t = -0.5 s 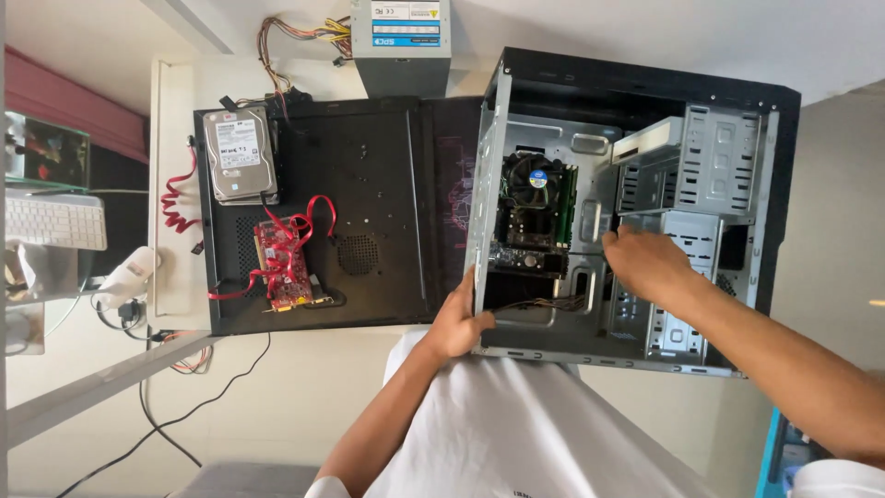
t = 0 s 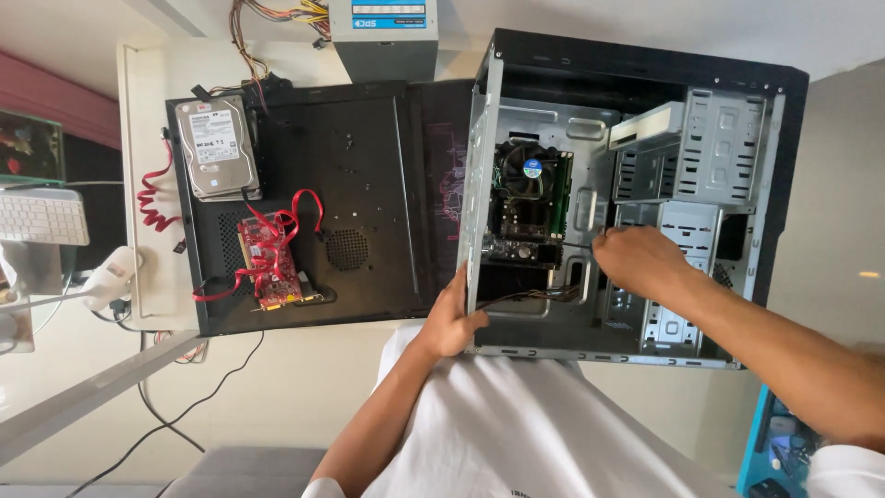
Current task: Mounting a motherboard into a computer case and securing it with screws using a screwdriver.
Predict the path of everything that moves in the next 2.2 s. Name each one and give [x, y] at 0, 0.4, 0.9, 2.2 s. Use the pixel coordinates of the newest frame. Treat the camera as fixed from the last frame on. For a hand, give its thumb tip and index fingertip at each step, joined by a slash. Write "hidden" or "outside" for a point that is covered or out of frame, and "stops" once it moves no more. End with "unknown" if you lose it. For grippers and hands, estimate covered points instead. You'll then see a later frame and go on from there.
black-handled screwdriver: [593, 246] [591, 248] [596, 248] [682, 279]
left hand: [487, 317]/[470, 261] [487, 319]/[469, 263] [484, 320]/[469, 264] [371, 258]/[351, 245]
right hand: [615, 257]/[609, 250] [616, 257]/[613, 258] [618, 271]/[624, 271] [678, 299]/[670, 299]

